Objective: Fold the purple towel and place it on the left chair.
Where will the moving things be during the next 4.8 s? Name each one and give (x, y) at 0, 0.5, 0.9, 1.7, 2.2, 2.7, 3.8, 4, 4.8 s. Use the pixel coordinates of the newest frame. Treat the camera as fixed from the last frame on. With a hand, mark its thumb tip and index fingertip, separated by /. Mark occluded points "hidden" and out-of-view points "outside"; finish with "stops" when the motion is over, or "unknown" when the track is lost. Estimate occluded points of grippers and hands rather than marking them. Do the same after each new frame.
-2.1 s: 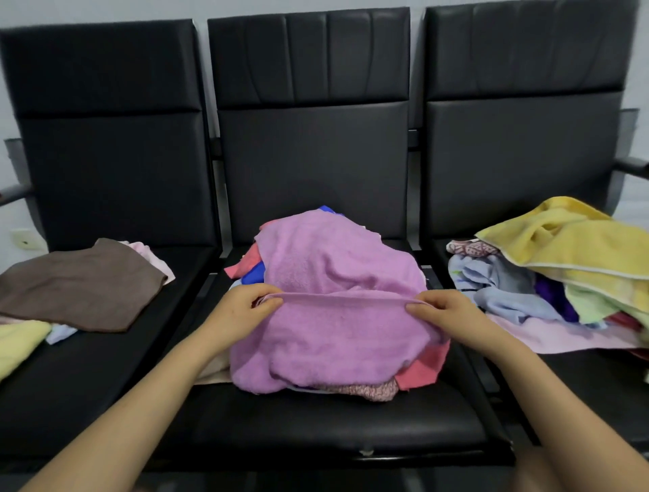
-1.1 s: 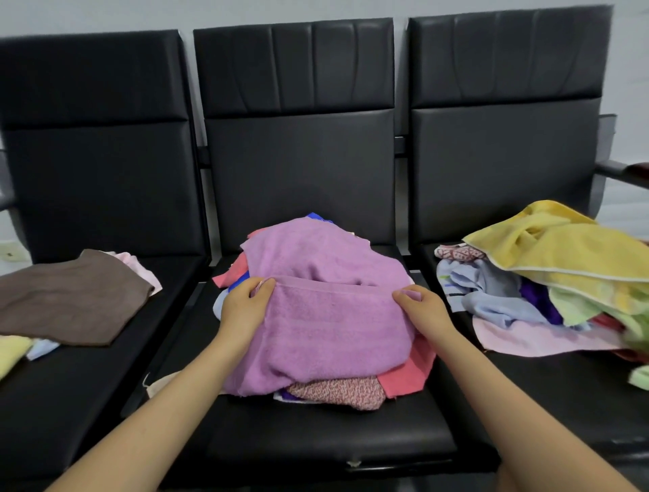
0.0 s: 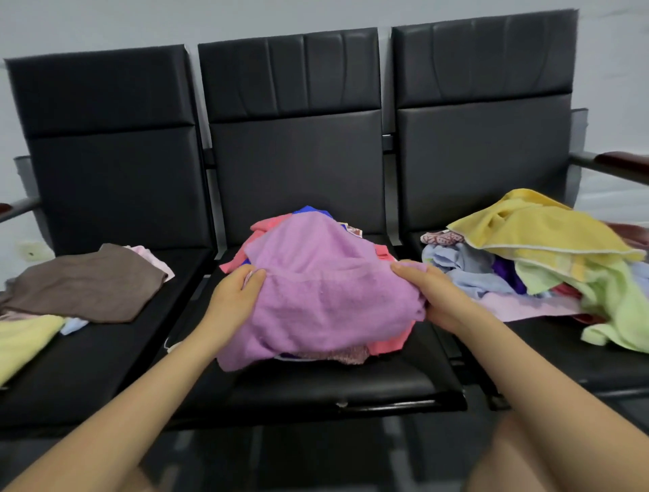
purple towel: (319, 292) (337, 348) (332, 329) (331, 332) (329, 261) (327, 245) (323, 311) (324, 317) (316, 300)
left hand: (260, 270)/(261, 287) (264, 283)/(252, 308) (262, 253)/(255, 272) (263, 273)/(266, 281) (241, 198)/(250, 198) (212, 179)/(219, 179) (243, 225)/(247, 228) (253, 245)/(251, 232) (312, 374)/(307, 371)
right hand: (388, 266)/(382, 274) (402, 261)/(397, 268) (378, 240)/(375, 247) (368, 268)/(371, 274) (411, 120)/(412, 122) (429, 80)/(429, 82) (388, 235)/(386, 225) (367, 247)/(366, 231) (347, 355)/(345, 353)

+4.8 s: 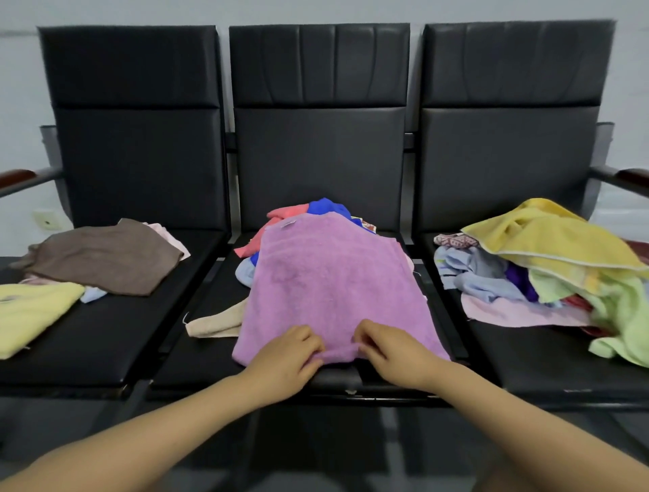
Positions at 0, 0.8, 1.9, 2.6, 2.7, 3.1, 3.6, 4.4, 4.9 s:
purple towel: (333, 289) (333, 275) (333, 280) (331, 292) (330, 293) (333, 296) (342, 310) (341, 296) (341, 293)
left hand: (325, 359)/(319, 356) (256, 302)/(260, 302) (254, 309)/(258, 303) (265, 368)/(261, 355) (265, 383)/(266, 359) (258, 365)/(257, 363) (244, 294)/(250, 295) (261, 264)/(256, 270) (270, 279)/(266, 288)
right hand: (359, 344)/(357, 342) (424, 291)/(421, 307) (405, 304)/(430, 314) (423, 301)/(417, 307) (423, 304)/(421, 314) (420, 318)/(424, 330) (431, 285)/(421, 295) (402, 272)/(411, 281) (405, 290)/(431, 299)

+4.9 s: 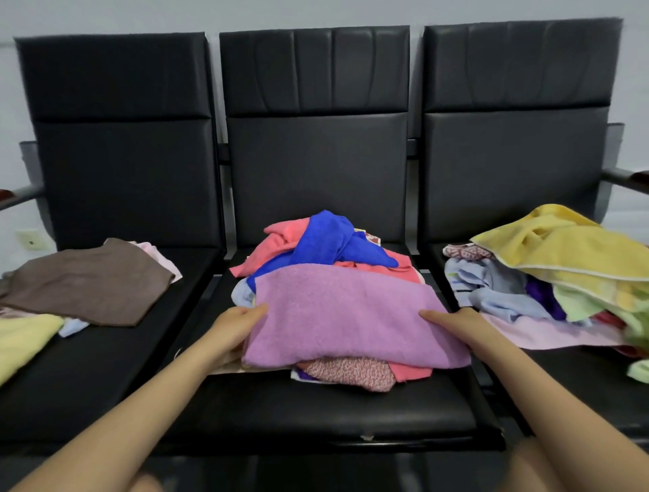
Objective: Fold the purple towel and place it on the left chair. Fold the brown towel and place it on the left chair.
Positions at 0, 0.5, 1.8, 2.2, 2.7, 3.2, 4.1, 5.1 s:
purple towel: (350, 318) (351, 318) (325, 352) (314, 361) (293, 360) (284, 372) (90, 329) outside
brown towel: (91, 283) (91, 283) (91, 283) (91, 283) (91, 283) (91, 283) (91, 283) (78, 254)
left hand: (270, 304)/(266, 314) (289, 303)/(280, 306) (237, 322)/(249, 321) (300, 316)/(302, 324) (252, 318)/(256, 322) (269, 346)/(268, 343) (65, 317)/(68, 318) outside/(4, 327)
right hand: (420, 311)/(448, 319) (427, 317)/(429, 320) (389, 283)/(382, 288) (354, 308)/(356, 295) (335, 327)/(345, 308) (304, 344)/(309, 342) (150, 293)/(156, 296) (114, 219)/(111, 225)

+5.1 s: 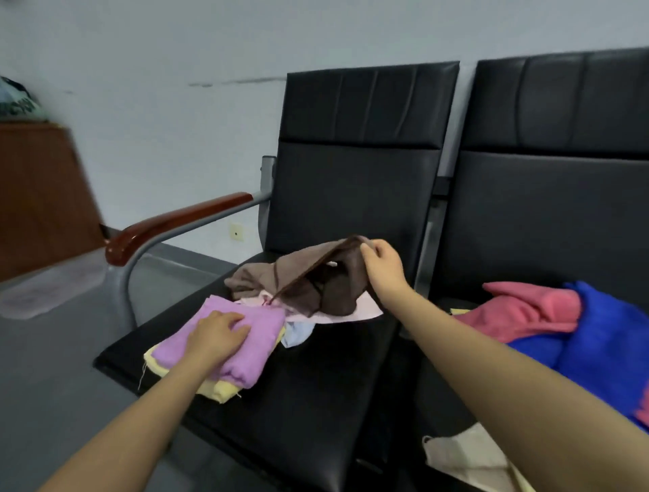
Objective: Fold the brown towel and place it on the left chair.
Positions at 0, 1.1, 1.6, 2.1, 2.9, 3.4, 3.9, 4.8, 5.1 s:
purple towel: (223, 343) (379, 416) stops
brown towel: (319, 272) outside outside outside outside outside outside outside outside
left hand: (244, 321)/(244, 318) outside outside outside outside outside (602, 477)/outside (541, 404)/(524, 398) (519, 421)/(497, 406)
right hand: (364, 246)/(359, 252) outside outside outside outside outside outside outside outside

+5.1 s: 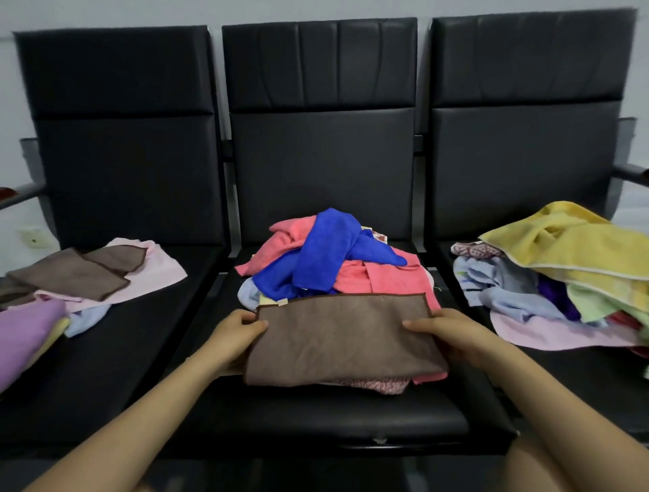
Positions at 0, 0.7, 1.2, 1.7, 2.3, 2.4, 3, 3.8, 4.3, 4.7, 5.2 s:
brown towel: (343, 340) (296, 343) (306, 338) (299, 340) (99, 282) (37, 290) outside outside stops
brown towel: (76, 272) (76, 272) (76, 272) (76, 272) (76, 272) (78, 272) (92, 276) (171, 240) (340, 249) (410, 306) (381, 289)
left hand: (268, 321)/(260, 317) (242, 329)/(253, 328) (279, 318)/(278, 327) (266, 328)/(265, 333) (25, 293)/(43, 273) outside (29, 326)/(11, 302) (28, 225)/(53, 226) (316, 201)/(318, 205) (364, 134)/(423, 187) (374, 218)/(387, 207)
right hand: (401, 326)/(402, 326) (290, 310)/(282, 309) (340, 329)/(345, 325) (310, 330)/(309, 331) (112, 267)/(115, 269) (48, 279)/(52, 280) (86, 278)/(106, 272) (115, 173)/(102, 171) (328, 133)/(318, 137) (438, 48)/(434, 42) (429, 137)/(426, 138)

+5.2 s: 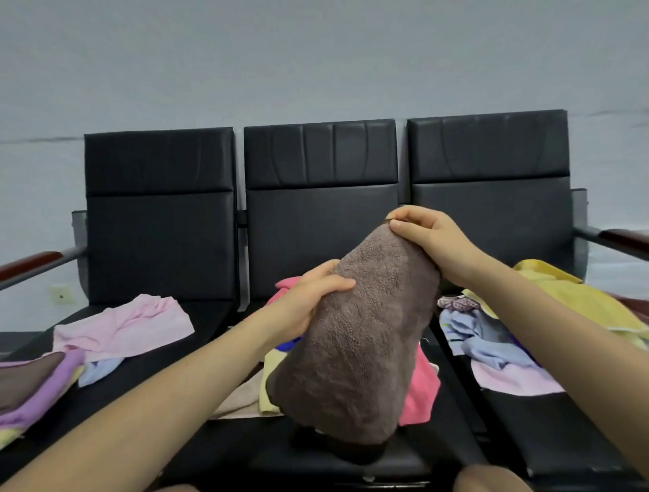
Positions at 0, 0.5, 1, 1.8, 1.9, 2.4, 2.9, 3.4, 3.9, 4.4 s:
brown towel: (360, 335) (369, 353) (344, 378) (337, 352) (337, 350) (338, 351) (343, 396) (351, 384) stops
left hand: (353, 280)/(362, 272) (295, 284)/(298, 289) (319, 342)/(319, 335) (313, 377)/(322, 376) (306, 368)/(316, 366) (274, 364)/(272, 377) (273, 391)/(279, 388) (296, 348)/(295, 349) (292, 355)/(276, 363) (292, 364)/(298, 369)
right hand: (388, 225)/(384, 226) (389, 254)/(387, 262) (356, 337)/(361, 341) (363, 398)/(368, 396) (383, 395)/(393, 397) (399, 345)/(414, 375) (414, 369)/(419, 390) (410, 359)/(420, 371) (403, 392)/(411, 392) (399, 351)/(396, 349)

